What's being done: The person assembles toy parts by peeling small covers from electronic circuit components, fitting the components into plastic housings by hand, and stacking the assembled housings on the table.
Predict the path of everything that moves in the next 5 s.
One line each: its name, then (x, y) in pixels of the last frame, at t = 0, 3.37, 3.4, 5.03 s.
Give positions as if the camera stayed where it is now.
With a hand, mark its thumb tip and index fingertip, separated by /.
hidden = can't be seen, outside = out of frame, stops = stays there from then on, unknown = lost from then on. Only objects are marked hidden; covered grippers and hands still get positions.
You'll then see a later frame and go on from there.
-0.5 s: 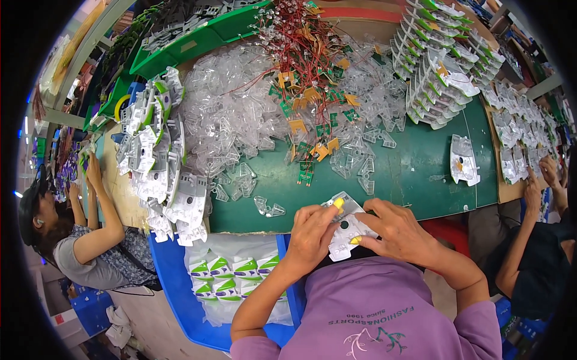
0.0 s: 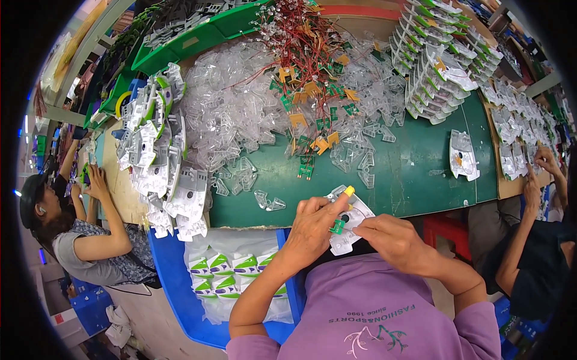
white plastic toy housing: (348, 222) (468, 154) stops
green circuit board with wired LED: (338, 227) (463, 156) stops
left hand: (332, 222)/(346, 192) (358, 208)/(355, 197) (362, 208)/(359, 197) (326, 243)/(330, 231)
right hand: (370, 241)/(361, 232) (379, 210)/(375, 205) (379, 210)/(375, 205) (346, 223)/(345, 216)

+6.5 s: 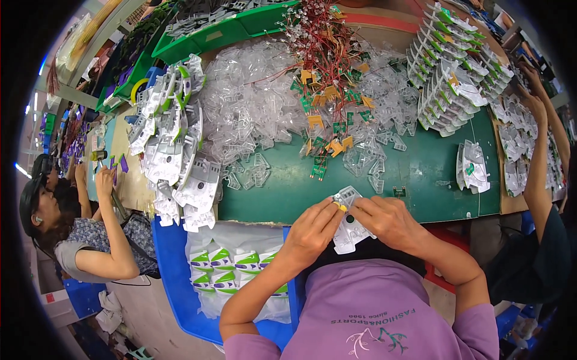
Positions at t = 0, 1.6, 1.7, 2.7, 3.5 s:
white plastic toy housing: (350, 220) (352, 221) (352, 221) (482, 165) (482, 165)
green circuit board with wired LED: (399, 193) (345, 233) (344, 233) hidden hidden
left hand: (331, 225)/(339, 211) (337, 218)/(348, 186) (337, 218)/(348, 186) (333, 207)/(336, 196) (337, 207)/(337, 199)
right hand: (364, 219)/(359, 212) (369, 239)/(364, 228) (372, 238)/(367, 226) (491, 183)/(497, 177) (382, 128)/(383, 121)

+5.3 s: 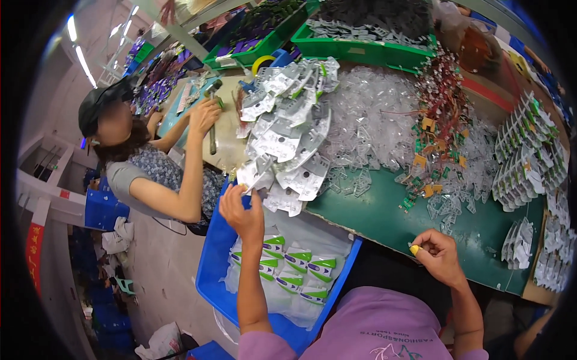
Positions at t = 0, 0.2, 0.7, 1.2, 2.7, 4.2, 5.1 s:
white plastic toy housing: (257, 174) (303, 208) (403, 238) (408, 246) (420, 254) (422, 258) (422, 253)
green circuit board with wired LED: (412, 247) (425, 243) (444, 251) hidden hidden hidden hidden
left hand: (255, 194)/(246, 190) (306, 234)/(303, 227) (392, 268)/(397, 255) (343, 204)/(353, 190) (404, 254)/(414, 242) (421, 251)/(437, 226) (424, 248)/(436, 221)
right hand: (414, 250)/(415, 247) (428, 248)/(428, 245) (407, 251)/(408, 243) (418, 256)/(415, 244) (427, 256)/(432, 248) (435, 274)/(430, 272) (428, 267)/(422, 253)

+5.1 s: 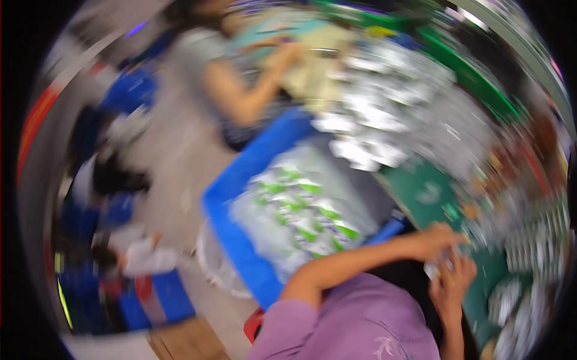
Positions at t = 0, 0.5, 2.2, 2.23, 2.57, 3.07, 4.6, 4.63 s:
white plastic toy housing: (440, 262) (447, 265) (515, 300) stops
green circuit board with wired LED: hidden hidden (501, 205) (499, 207) (506, 208) (485, 224) (471, 266) (471, 269)
left hand: (442, 259)/(463, 240) (433, 244)/(452, 238) (436, 260)/(443, 258) (436, 260)/(444, 258) (438, 256)/(445, 253) (443, 235)/(447, 231) (456, 246)/(460, 242) (456, 247)/(460, 242)
right hand: (440, 277)/(443, 261) (449, 278)/(457, 272) (506, 227)/(505, 224) (504, 228)/(502, 226) (509, 225)/(507, 222) (489, 239)/(491, 234) (468, 265)/(474, 253) (467, 263)/(474, 251)

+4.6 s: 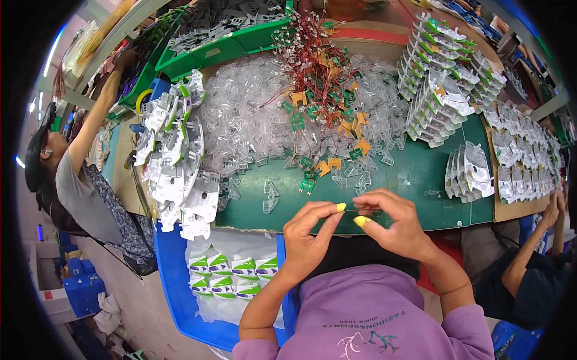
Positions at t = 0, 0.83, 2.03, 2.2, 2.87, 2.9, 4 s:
white plastic toy housing: (169, 216) (169, 216) (322, 230) (322, 228) (325, 235) stops
green circuit board with wired LED: (377, 217) (311, 233) (367, 208) (368, 210) hidden hidden (327, 266)
clear plastic lens cover: (270, 196) (270, 196) (270, 196) (270, 196) (316, 216) (316, 217) hidden
left hand: (337, 216)/(338, 207) (303, 234)/(306, 218) (325, 254)/(326, 245) (329, 254)/(326, 245) (303, 234)/(305, 222) (306, 237)/(310, 225) (319, 236)/(326, 209)
right hand: (365, 217)/(361, 202) (320, 230)/(314, 228) (344, 232)/(343, 226) (337, 233)/(337, 227) (344, 234)/(335, 226) (344, 234)/(333, 226) (353, 249)/(342, 241)

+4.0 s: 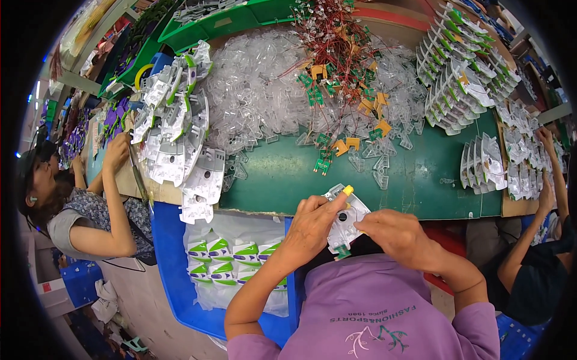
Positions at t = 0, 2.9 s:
green circuit board with wired LED: (343, 252) (357, 241)
right hand: (371, 235)/(360, 226) (382, 239)/(373, 231)

